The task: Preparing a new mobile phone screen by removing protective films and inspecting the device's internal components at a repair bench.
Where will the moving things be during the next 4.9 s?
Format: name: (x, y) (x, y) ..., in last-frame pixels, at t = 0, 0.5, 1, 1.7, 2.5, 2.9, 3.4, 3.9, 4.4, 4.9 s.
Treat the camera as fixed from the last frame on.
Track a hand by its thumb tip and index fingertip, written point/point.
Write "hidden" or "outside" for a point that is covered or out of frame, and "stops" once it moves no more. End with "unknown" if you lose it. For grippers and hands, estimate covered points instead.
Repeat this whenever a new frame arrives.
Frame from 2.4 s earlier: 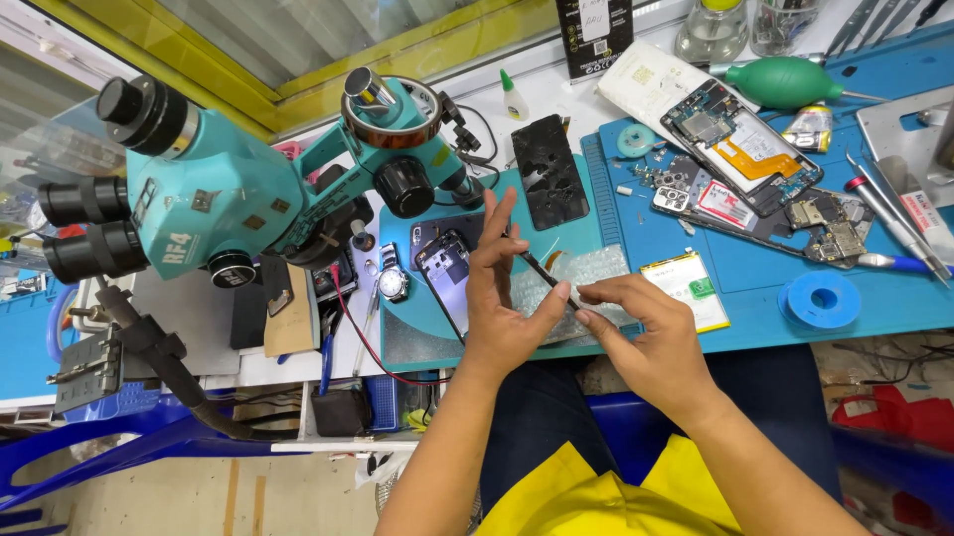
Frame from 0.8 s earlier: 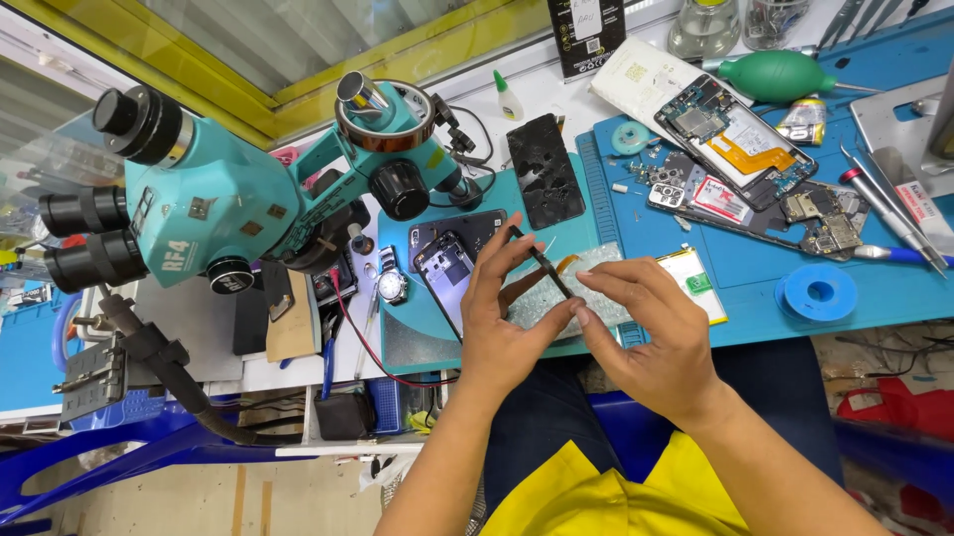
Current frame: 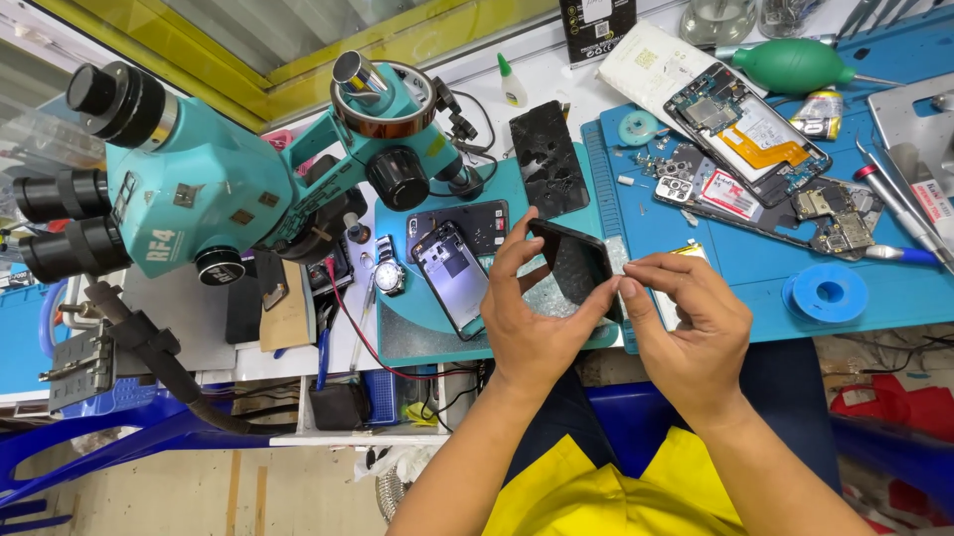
black phone with new screen: (577, 265) (592, 268) (602, 259) (598, 253) (591, 300) (605, 336) (610, 340) stops
left hand: (618, 282)/(537, 242) (576, 255)/(534, 206) (602, 259)/(553, 195) (593, 259)/(545, 193) (597, 320)/(600, 235) (620, 343)/(616, 276) (619, 347)/(610, 274) (622, 351)/(606, 272) (625, 347)/(611, 274) (632, 337)/(614, 275)
right hand: (624, 277)/(625, 267) (630, 293)/(625, 284) (640, 296)/(634, 291) (626, 302)/(626, 290) (632, 283)/(632, 289) (638, 303)/(615, 238) (634, 311)/(610, 243) (634, 312)/(616, 253) stops

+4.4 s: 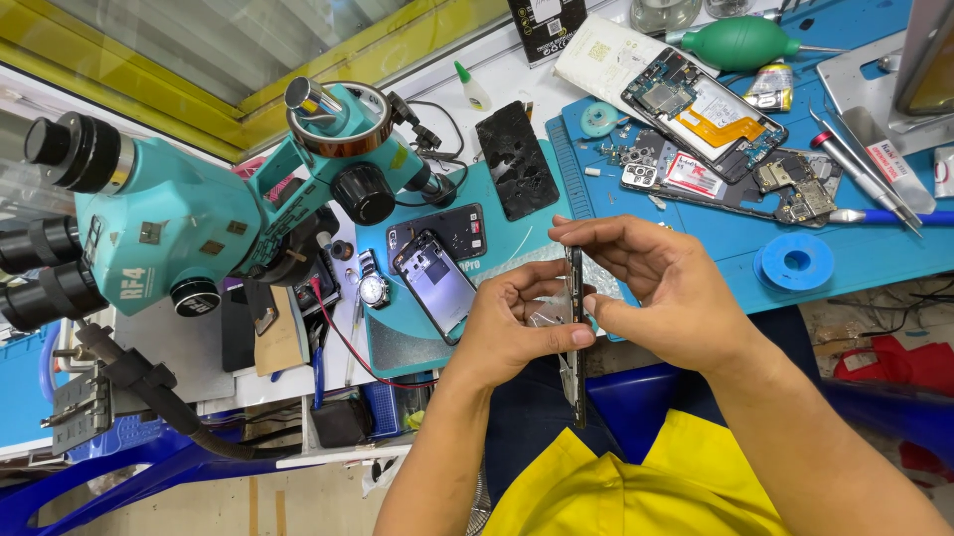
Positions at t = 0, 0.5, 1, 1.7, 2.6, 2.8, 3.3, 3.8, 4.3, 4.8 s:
black phone with new screen: (577, 331) (577, 327) (575, 324) (579, 317) (550, 287) (518, 269) (502, 274) (510, 275) (516, 287) (480, 282)
left hand: (587, 336)/(573, 266) (594, 326)/(575, 267) (595, 323)/(576, 262) (592, 323)/(571, 257) (562, 281)/(540, 227) (527, 260)/(505, 212) (517, 272)/(482, 216) (526, 279)/(490, 217) (531, 293)/(496, 220) (498, 293)/(463, 221)
right hand: (593, 301)/(568, 246) (597, 299)/(566, 249) (594, 300)/(569, 243) (602, 302)/(568, 245) (598, 272)/(584, 197) (754, 182)/(752, 178) (627, 306)/(623, 307) (622, 298)/(621, 297) (649, 195)/(649, 191) (663, 190)/(668, 162)

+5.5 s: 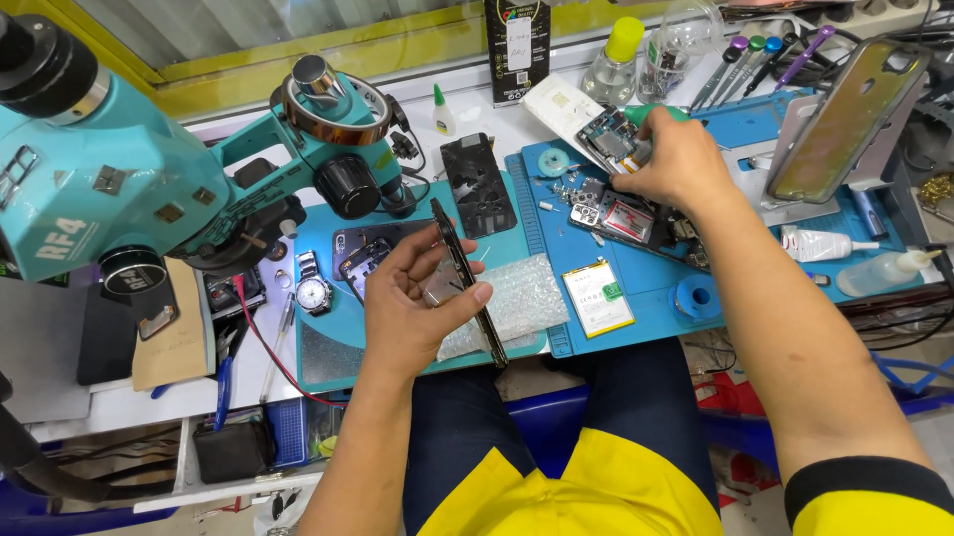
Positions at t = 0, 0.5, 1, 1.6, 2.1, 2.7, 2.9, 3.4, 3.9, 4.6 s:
black phone with new screen: (468, 283) (474, 281) (488, 290) (489, 294) (480, 290) (483, 288) (483, 284) (486, 279) (489, 277) (495, 277)
opened phone with orange flex cable: (626, 147) (587, 129) (582, 133) (592, 142) stops
left hand: (488, 294)/(451, 228) (489, 288)/(454, 230) (508, 301)/(472, 234) (505, 303)/(475, 238) (496, 301)/(463, 233) (500, 297)/(469, 233) (501, 297)/(471, 231) (504, 290)/(475, 226) (511, 301)/(478, 224) (511, 287)/(483, 220)
right hand: (612, 185)/(645, 144) (578, 162)/(608, 106) (574, 168)/(596, 106) (660, 76)/(657, 56) (695, 54)/(695, 54) (716, 76)/(697, 83) (702, 84)/(684, 62) (694, 73)/(677, 49) (679, 33)/(699, 23) (693, 24)/(707, 15)

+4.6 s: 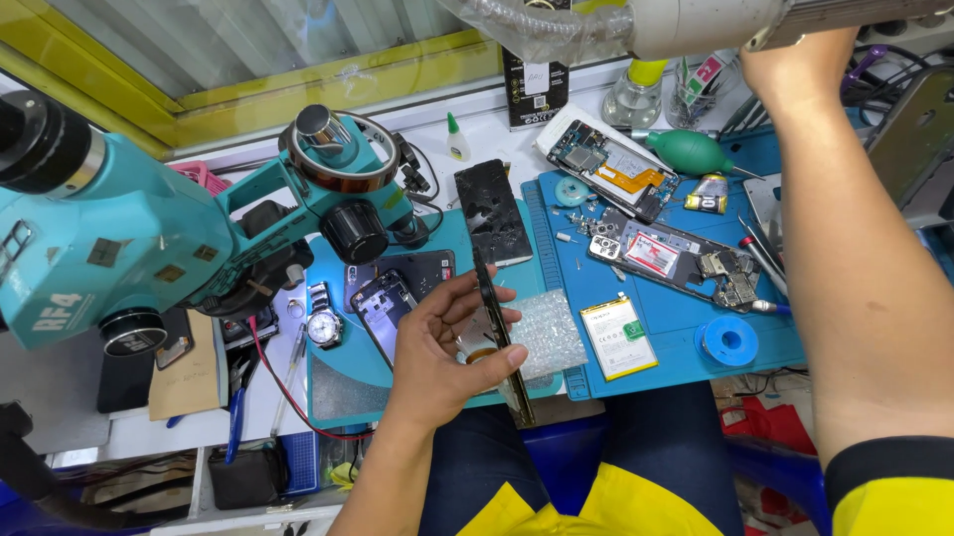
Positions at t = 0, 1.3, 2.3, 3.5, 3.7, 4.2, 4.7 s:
black phone with new screen: (502, 337) (497, 313) (531, 334) (543, 360) (543, 359) (558, 359) (522, 357)
white card with black letters: hidden (679, 383) (629, 415) (570, 406) (570, 404) (586, 397) (536, 353)
left hand: (520, 350)/(491, 272) (475, 291)/(486, 268) (580, 364)/(504, 285) (583, 377)/(521, 306) (573, 374)/(521, 309) (591, 396)/(539, 305) (543, 364)/(563, 279)
right hand: (723, 50)/(739, 42) (653, 382)/(674, 377) (587, 393)/(607, 398) (577, 413)/(585, 414) (573, 409)/(581, 413) (562, 414)/(589, 407) (580, 336)/(549, 332)

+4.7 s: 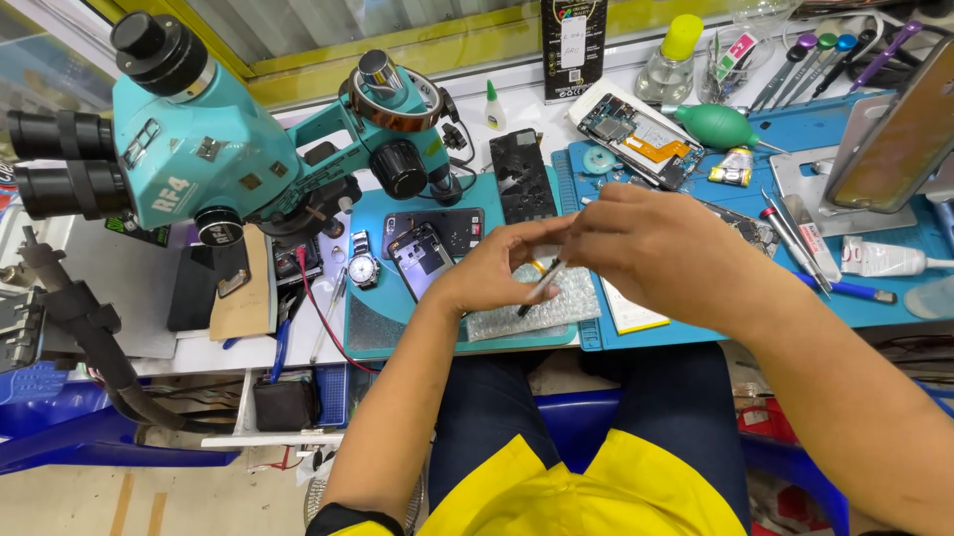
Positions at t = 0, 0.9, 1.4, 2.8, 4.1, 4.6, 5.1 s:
black phone with new screen: (540, 286) (574, 235) (563, 253) stops
white card with black letters: (552, 272) (546, 178) (528, 216) (533, 230) (538, 227) (537, 221) (546, 223)
left hand: (559, 293)/(582, 217) (599, 255)/(549, 206) (584, 273)/(534, 232) (588, 279)/(541, 237) (587, 279)/(540, 230) stops
right hand: (592, 259)/(565, 254) (583, 186)/(585, 186) (570, 211)/(572, 215) (572, 230)/(578, 237) (577, 225)/(587, 234) (574, 225)/(582, 232) (576, 226)/(579, 232)

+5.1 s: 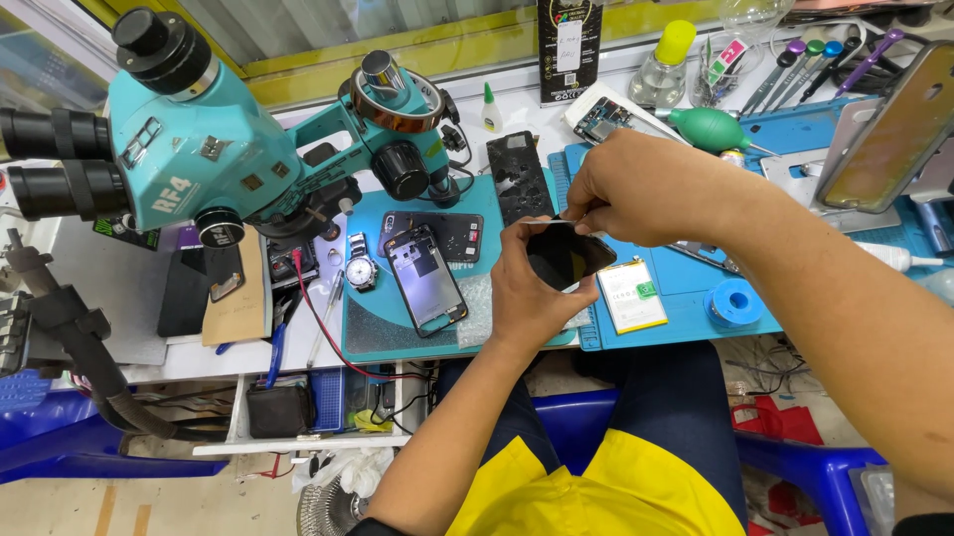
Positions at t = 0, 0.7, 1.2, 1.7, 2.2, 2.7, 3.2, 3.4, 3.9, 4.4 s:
black phone with new screen: (568, 255) (557, 255) (549, 252) (553, 255) stops
white card with black letters: (552, 222) (540, 208) (548, 213) (569, 224) (583, 238) (588, 247) (594, 257) (590, 273) (593, 288) (596, 291)
left hand: (586, 277)/(541, 228) (578, 273)/(525, 227) (576, 269)/(516, 227) (576, 275)/(523, 230) (589, 268)/(524, 232) (576, 264)/(526, 226) (563, 279)/(529, 231) (574, 274)/(523, 241) (593, 271)/(522, 246) (591, 272)/(523, 248)
right hand: (581, 225)/(584, 231) (579, 225)/(593, 231) (585, 226)/(598, 232) (606, 237)/(604, 243) (605, 249)/(601, 253) (592, 258)/(597, 273) (584, 268)/(592, 288) (578, 279)/(584, 295) (581, 287)/(577, 292) (589, 288)/(581, 286)

